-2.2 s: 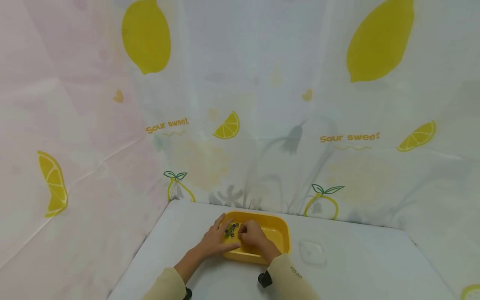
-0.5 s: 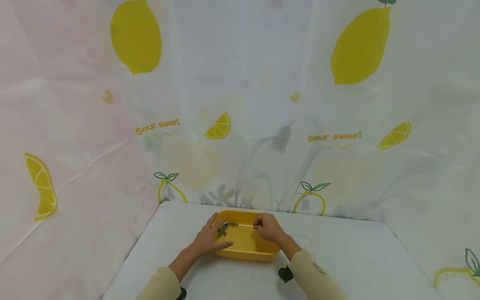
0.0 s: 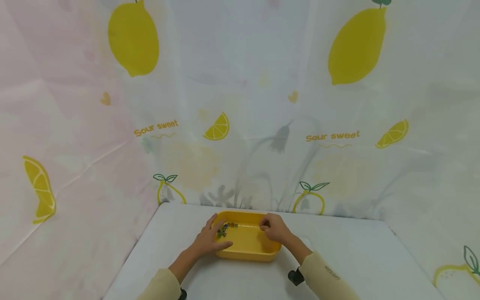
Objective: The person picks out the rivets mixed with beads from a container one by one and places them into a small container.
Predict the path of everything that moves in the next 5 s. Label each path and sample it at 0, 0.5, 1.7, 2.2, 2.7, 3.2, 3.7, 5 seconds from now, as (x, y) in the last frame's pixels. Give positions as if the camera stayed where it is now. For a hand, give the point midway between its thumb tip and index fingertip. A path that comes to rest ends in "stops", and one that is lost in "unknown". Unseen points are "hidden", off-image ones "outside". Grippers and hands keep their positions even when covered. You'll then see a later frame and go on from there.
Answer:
small metal rivet: (261, 227) (267, 228) (304, 233) (320, 236) (312, 230) (308, 234) (305, 235) (304, 244)
right hand: (257, 229) (263, 229) (299, 233) (316, 237) (309, 231) (305, 234) stops

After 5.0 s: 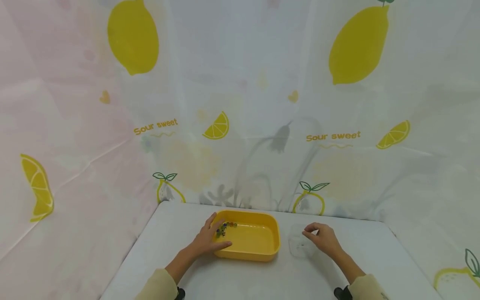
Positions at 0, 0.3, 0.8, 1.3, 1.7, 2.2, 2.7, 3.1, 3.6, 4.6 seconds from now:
right hand: (301, 234) (307, 226) (316, 223) (323, 223) (321, 222) (322, 222) (322, 223) (322, 222) (318, 221) (286, 217)

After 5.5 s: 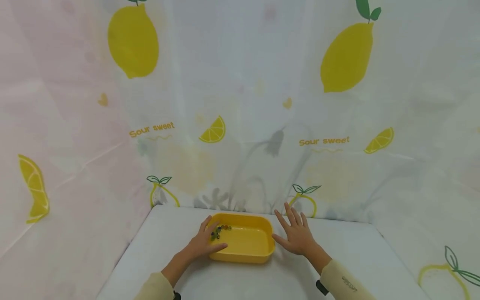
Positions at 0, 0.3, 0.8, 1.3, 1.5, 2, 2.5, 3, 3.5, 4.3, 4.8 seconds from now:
right hand: (271, 224) (269, 224) (266, 227) (261, 226) (258, 226) (247, 228) (237, 229) (224, 227) (219, 228) (217, 232) (216, 232)

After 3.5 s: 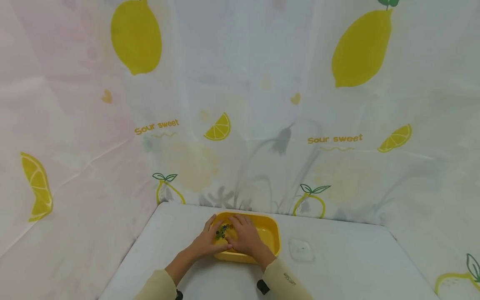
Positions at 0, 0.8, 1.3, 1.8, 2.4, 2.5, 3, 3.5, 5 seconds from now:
right hand: (224, 228) (222, 231) (220, 231) (221, 233) (220, 236) stops

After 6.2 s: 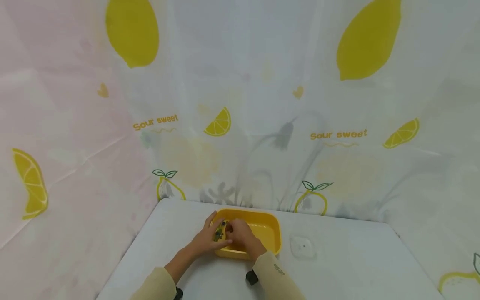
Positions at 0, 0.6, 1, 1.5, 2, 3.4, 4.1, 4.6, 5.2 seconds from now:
small metal rivet: (227, 233) (237, 226) (254, 220) (272, 217) (292, 220) (322, 221) (317, 231) (314, 234) (314, 234)
right hand: (222, 236) (231, 228) (249, 221) (267, 218) (288, 220) (318, 222) (313, 232) stops

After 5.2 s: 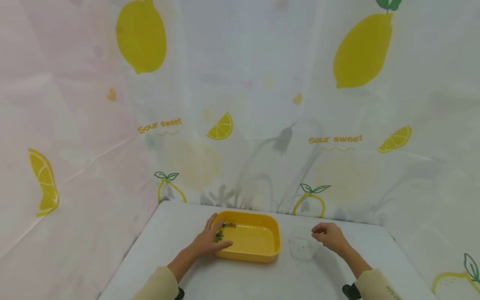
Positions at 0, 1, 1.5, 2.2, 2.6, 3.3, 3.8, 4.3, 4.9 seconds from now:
small metal rivet: (312, 235) (309, 235) (307, 235) (298, 249) (298, 249) (298, 249) (298, 249) hidden hidden
right hand: (309, 235) (306, 236) (304, 236) (316, 224) (326, 224) (322, 222) (310, 219) (285, 216) (272, 217)

